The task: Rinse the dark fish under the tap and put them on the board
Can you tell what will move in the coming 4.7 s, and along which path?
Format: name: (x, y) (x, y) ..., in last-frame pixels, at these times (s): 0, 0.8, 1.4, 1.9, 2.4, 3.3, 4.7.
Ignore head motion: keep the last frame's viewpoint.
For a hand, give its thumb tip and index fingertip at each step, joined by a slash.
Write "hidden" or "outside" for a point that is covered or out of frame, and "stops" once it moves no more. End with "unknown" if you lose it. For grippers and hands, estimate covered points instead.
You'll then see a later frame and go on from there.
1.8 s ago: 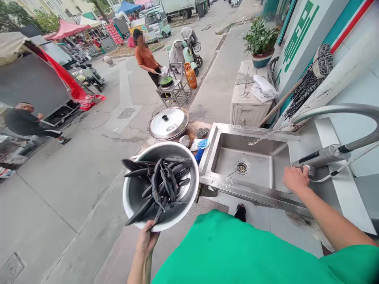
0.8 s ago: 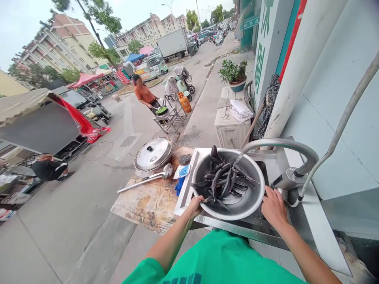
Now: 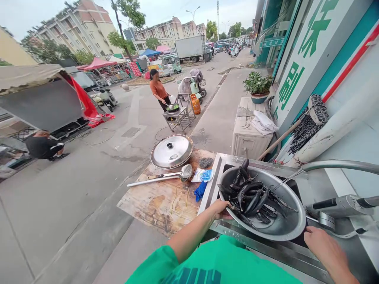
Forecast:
curved dark fish: hidden hidden (286, 191) (288, 180) (286, 192) (262, 170) (184, 204)
left hand: (233, 205)/(230, 201) (228, 187)/(225, 179) (297, 184)/(280, 172) (291, 173)/(285, 171) unknown
right hand: (306, 228)/(301, 228) (268, 202)/(268, 204) (277, 195)/(277, 197) (281, 184)/(279, 191) (282, 177)/(280, 186) (265, 193)/(259, 191) (286, 183)/(282, 196)

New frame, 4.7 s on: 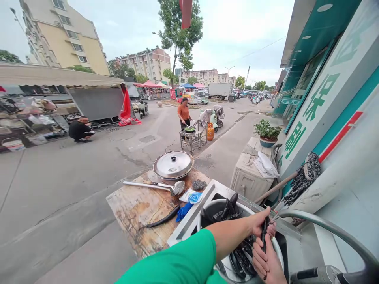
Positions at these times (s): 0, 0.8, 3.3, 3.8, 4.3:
slender dark fish: (264, 233) (256, 218) (172, 227) stops
right hand: (264, 228)/(259, 244) (260, 242)/(257, 243) unknown

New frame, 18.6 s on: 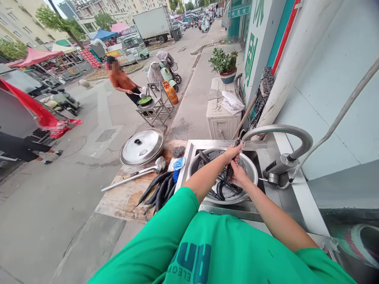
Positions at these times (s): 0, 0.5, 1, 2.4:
long dark fish: (232, 164) (181, 170) (151, 185) hidden
left hand: (241, 143)/(241, 151) (178, 155)/(179, 151) (162, 180)/(160, 174) (248, 136)/(245, 141)
right hand: (230, 160)/(228, 170) (229, 178)/(230, 169) unknown

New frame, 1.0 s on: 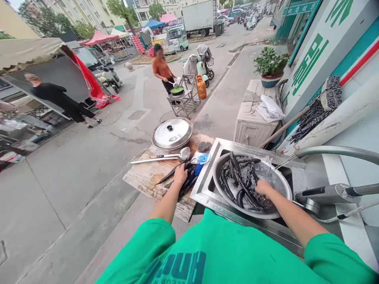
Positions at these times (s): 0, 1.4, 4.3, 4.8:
bunch of dark fish: hidden hidden (273, 181) (277, 174)
left hand: (186, 170)/(184, 163) (294, 151)/(289, 156) (291, 169)/(287, 172) (293, 185)/(294, 173)

